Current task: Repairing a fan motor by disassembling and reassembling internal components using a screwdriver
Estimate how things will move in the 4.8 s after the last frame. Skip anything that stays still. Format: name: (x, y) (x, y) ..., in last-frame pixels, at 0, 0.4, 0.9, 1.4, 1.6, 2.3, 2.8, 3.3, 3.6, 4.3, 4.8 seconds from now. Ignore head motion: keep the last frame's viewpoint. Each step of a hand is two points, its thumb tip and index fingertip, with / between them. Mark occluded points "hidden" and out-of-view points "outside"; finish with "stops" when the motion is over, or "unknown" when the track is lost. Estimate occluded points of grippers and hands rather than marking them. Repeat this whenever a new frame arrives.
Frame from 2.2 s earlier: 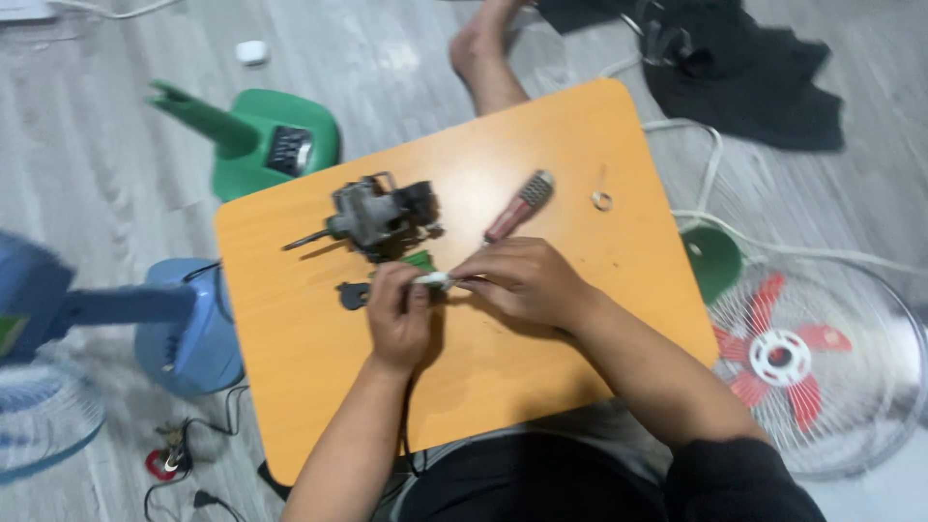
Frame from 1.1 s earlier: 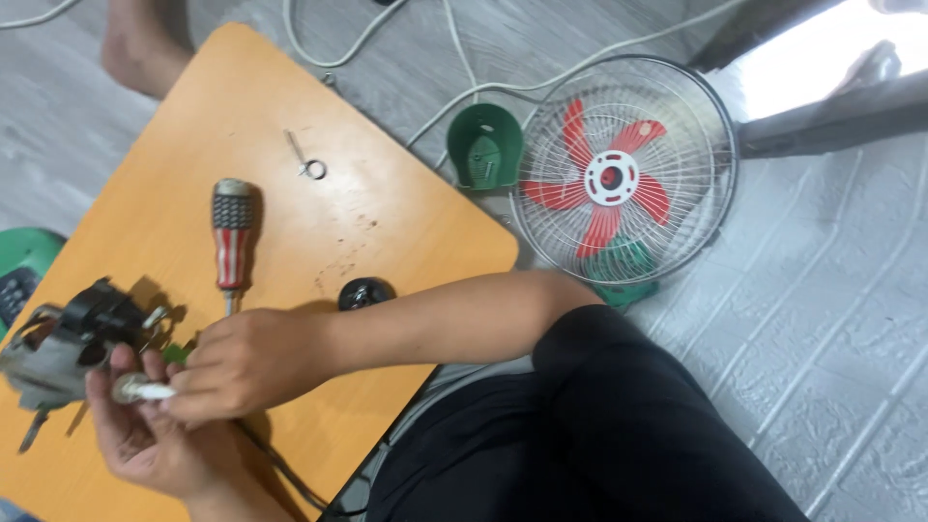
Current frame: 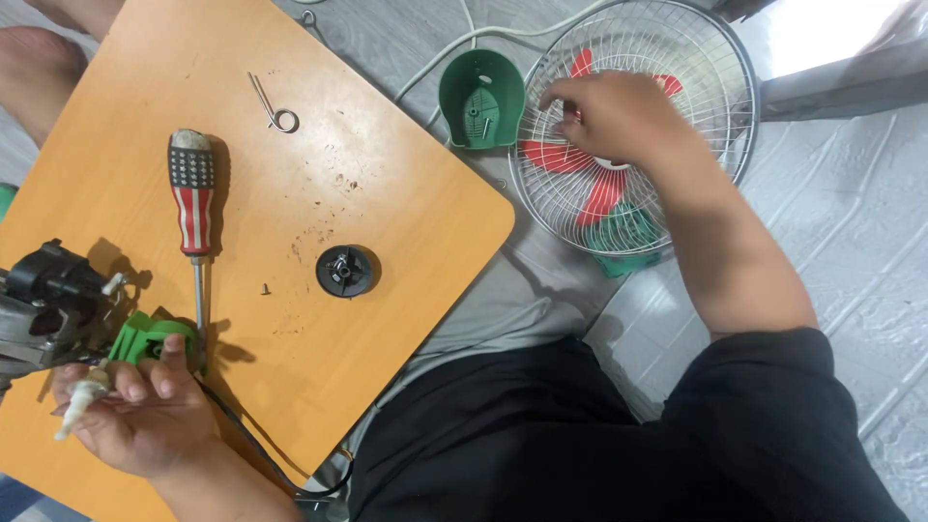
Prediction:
white plastic gear shaft: (81, 397) (93, 392) (90, 395) (63, 379) (37, 382) (76, 404) (79, 413) (101, 421) (134, 413) (78, 430) (124, 431)
round wire front fan grille: (626, 133) (626, 133) (622, 141) (637, 147) (642, 139) (627, 155) (622, 141) stops
left hand: (78, 407)/(77, 373) (90, 399)/(77, 375) (90, 403)/(77, 374) (56, 379)/(45, 354) (9, 429)/(23, 353) (45, 463)/(61, 388) (49, 473)/(61, 401) (100, 460)/(96, 400) (168, 427)/(122, 393) (89, 465)/(63, 401) (124, 478)/(95, 394)
right hand: (565, 129)/(543, 104) (533, 126)/(526, 93) (550, 93)/(554, 71) (649, 77)/(640, 57) (667, 74)/(656, 46) (582, 107)/(571, 77) (506, 164)/(496, 157) (354, 186)/(335, 170) (217, 242)/(185, 236) (229, 296)/(220, 285) (213, 301)/(171, 306)

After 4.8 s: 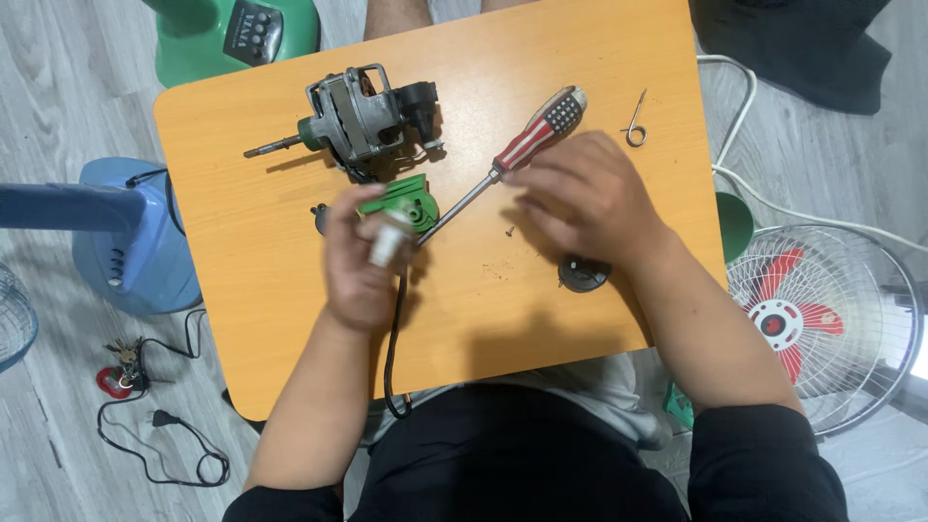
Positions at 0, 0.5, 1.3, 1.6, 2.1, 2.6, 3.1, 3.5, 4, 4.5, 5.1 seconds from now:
white plastic gear shaft: (392, 235) (472, 287) (555, 155) (541, 166) (503, 210) (491, 240) (494, 235) (563, 172) (568, 176) (543, 205) (501, 232)
small black gearbox cover: (320, 218) (320, 218) (333, 222) (336, 231) (460, 262) (469, 266) (472, 264) (459, 259) (438, 222) (425, 200) (462, 219)
left hand: (380, 272)/(381, 189) (481, 324)/(464, 213) (337, 247)/(320, 214) (333, 248)/(334, 227) (451, 259)/(461, 254) (464, 264)/(472, 254) (461, 254)/(472, 249) (452, 242)/(461, 247) (441, 235)/(442, 221) (424, 217)/(418, 174) (466, 242)/(467, 201)
right hand: (517, 198)/(507, 178) (482, 278)/(460, 271) (560, 170)/(578, 98) (549, 177)/(564, 103) (509, 220)/(517, 159) (497, 257)/(503, 203) (496, 240)/(492, 206) (583, 139)/(544, 126) (557, 173)/(542, 164) (525, 234)/(524, 200) (476, 252)/(491, 221)

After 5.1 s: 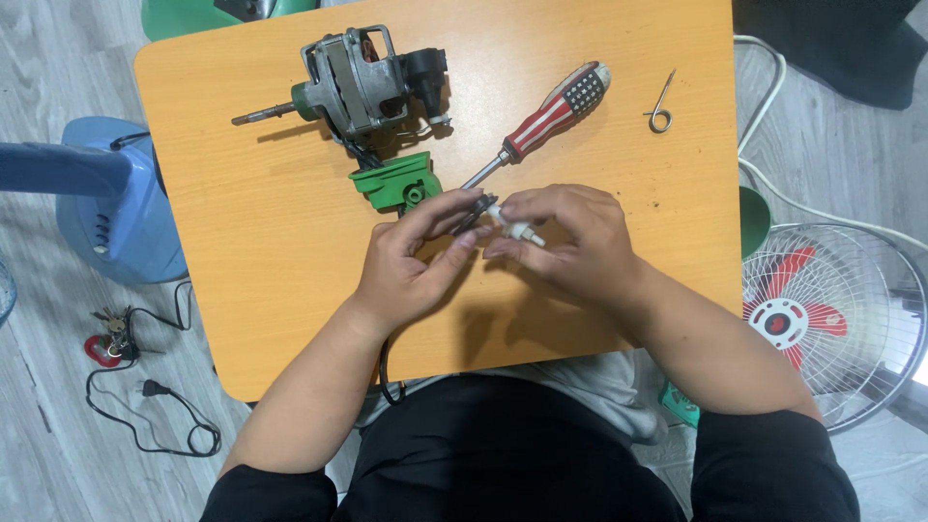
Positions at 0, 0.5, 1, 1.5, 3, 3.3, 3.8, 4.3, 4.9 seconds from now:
white plastic gear shaft: (513, 228) (505, 237) (472, 237) (471, 244) (537, 203) (539, 194) (529, 198) (538, 265) (443, 266)
small black gearbox cover: (474, 213) (492, 238) (464, 234) (469, 239) (536, 197) (542, 191) (532, 201) (535, 266) (441, 265)
metal fan motor: (358, 83) (358, 83) (358, 83) (358, 83) (358, 83) (359, 103) (357, 173) (357, 213) (370, 221)
green plastic motor bracket with cord: (397, 183) (397, 183) (397, 183) (397, 183) (397, 183) (405, 200) (347, 260) (337, 280) hidden
left hand: (474, 236)/(479, 192) (503, 294)/(498, 218) (501, 265)/(482, 214) (486, 290)/(480, 228) (425, 168)/(400, 115) (386, 150)/(371, 67) (359, 220)/(376, 155) (388, 304)/(391, 200) (428, 291)/(391, 236)
right hand: (485, 247)/(503, 216) (490, 242)/(506, 225) (491, 231)/(478, 222) (490, 249)/(486, 221) (529, 232)/(543, 188) (536, 219)/(550, 178) (523, 224)/(537, 190) (527, 288)/(549, 262) (443, 281)/(443, 263)

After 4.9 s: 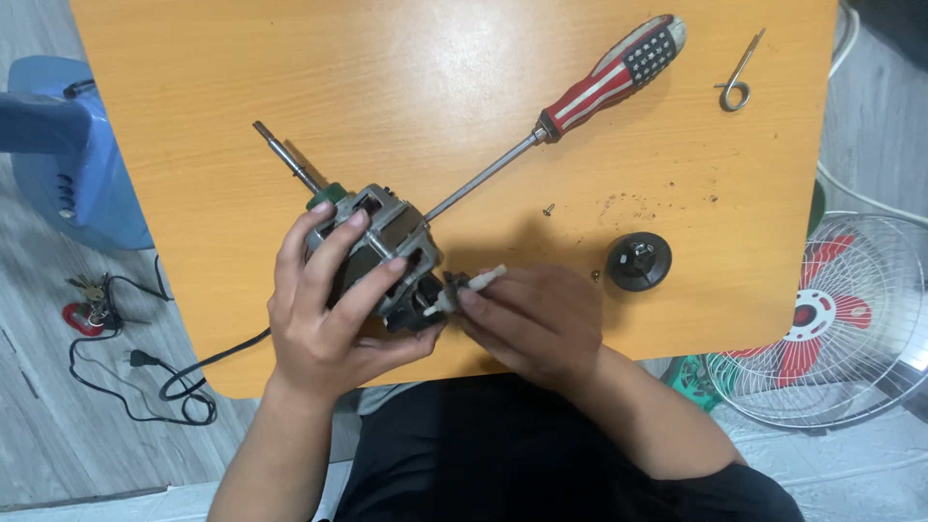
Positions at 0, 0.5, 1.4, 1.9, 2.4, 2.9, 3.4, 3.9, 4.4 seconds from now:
white plastic gear shaft: (461, 291) (455, 289) (442, 324) (432, 328) (434, 345) (442, 317) (448, 310) stops
small black gearbox cover: (458, 290) (453, 284) (431, 325) (422, 330) (411, 340) (427, 318) (435, 314) (440, 304) (431, 310)
metal fan motor: (377, 252) (380, 246) (373, 276) (372, 273) (373, 267) (385, 255) (392, 255) (393, 254) (385, 253)
left hand: (440, 307)/(401, 258) (436, 321)/(362, 288) (424, 370)/(291, 370) (421, 371)/(285, 362) (420, 357)/(285, 342) (428, 334)/(370, 310) (440, 328)/(428, 297) (449, 320)/(438, 295) (463, 314)/(430, 283)
right hand: (460, 304)/(463, 292) (456, 306)/(453, 297) (434, 352)/(428, 337) (429, 354)/(419, 340) (432, 368)/(421, 358) (443, 368)/(424, 336) (453, 352)/(430, 331) (461, 341)/(443, 326) (469, 350)/(485, 305)

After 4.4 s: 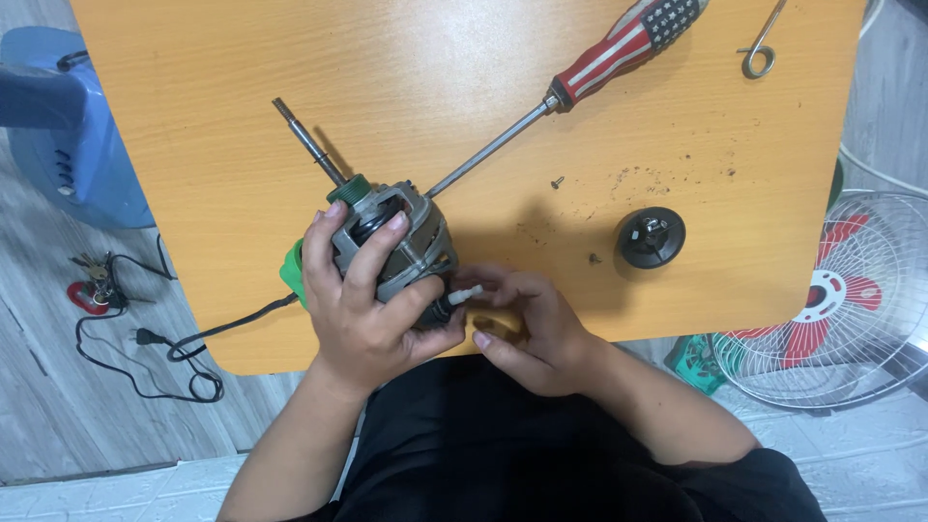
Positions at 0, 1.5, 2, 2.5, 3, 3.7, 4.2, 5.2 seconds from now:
white plastic gear shaft: (461, 296) (459, 303) (460, 306) (460, 312) (458, 310) (456, 320) hidden hidden
small black gearbox cover: (442, 302) (439, 308) (439, 313) (438, 320) (435, 318) (433, 328) hidden hidden
metal fan motor: (394, 245) (398, 242) (401, 251) (399, 253) (394, 251) (390, 264) (382, 277) (387, 268)
green plastic motor bracket with cord: (296, 270) (296, 257) (294, 266) (289, 274) (287, 280) (277, 304) (279, 326) (284, 307)
screwdriver with American flag handle: (561, 94) (561, 94) (566, 88) (733, 153) (739, 242) (747, 274) (731, 332) (722, 323)
small metal screw: (557, 183) (557, 183) (557, 183) (557, 183) (557, 183) (549, 215) (490, 317) (478, 304)
left hand: (476, 305)/(441, 273) (468, 309)/(446, 280) (465, 312)/(442, 283) (461, 318)/(441, 291) (467, 320)/(435, 288) (482, 354)/(445, 297) (497, 334)/(480, 320) (461, 319)/(462, 331)
right hand: (482, 342)/(500, 298) (477, 326)/(461, 285) (582, 73)/(584, 30) (791, 206)/(850, 162) (784, 295)/(839, 281) (796, 323)/(848, 309) (779, 382)/(843, 367) (778, 373)/(833, 356)

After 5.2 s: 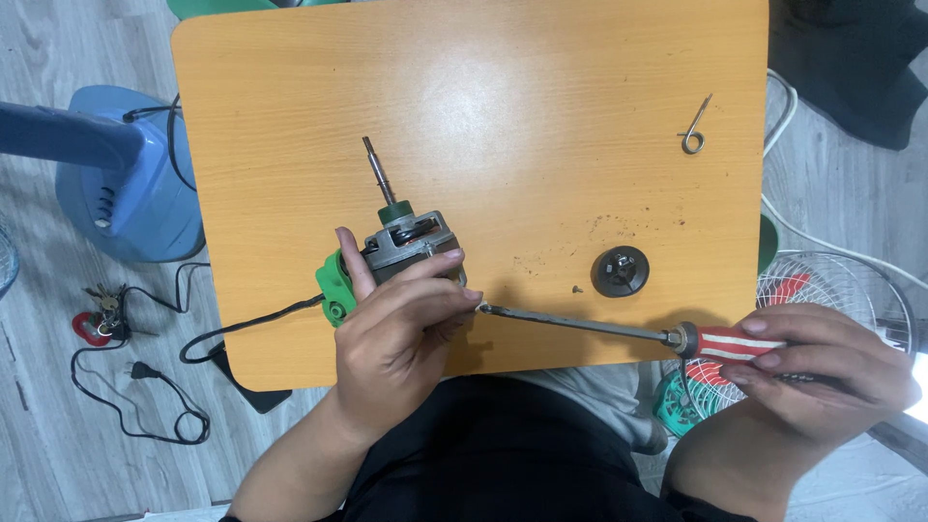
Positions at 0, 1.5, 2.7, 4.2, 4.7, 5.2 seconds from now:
white plastic gear shaft: hidden (469, 319) (463, 317) (477, 248) stops
small black gearbox cover: hidden (450, 325) (446, 324) (456, 253) stops
metal fan motor: (413, 261) (413, 261) (407, 272) (438, 185) stops
green plastic motor bracket with cord: (335, 289) hidden hidden (350, 203) stops
screwdriver with American flag handle: (684, 339) (663, 299) (649, 152) (649, 157) (641, 163) (643, 163)
small metal screw: (480, 307) (440, 278) (453, 233) (459, 249) (461, 242) (464, 234)
left hand: (470, 308)/(472, 311) (424, 266)/(434, 274) (454, 294)/(429, 230) (477, 246)/(456, 226) (469, 245)/(448, 229) (475, 241)/(446, 242)
right hand: (733, 379)/(772, 358) (740, 332)/(868, 308) (778, 118)/(802, 61) (783, 112)/(808, 56) (759, 120)/(806, 64) (758, 123)/(812, 69)

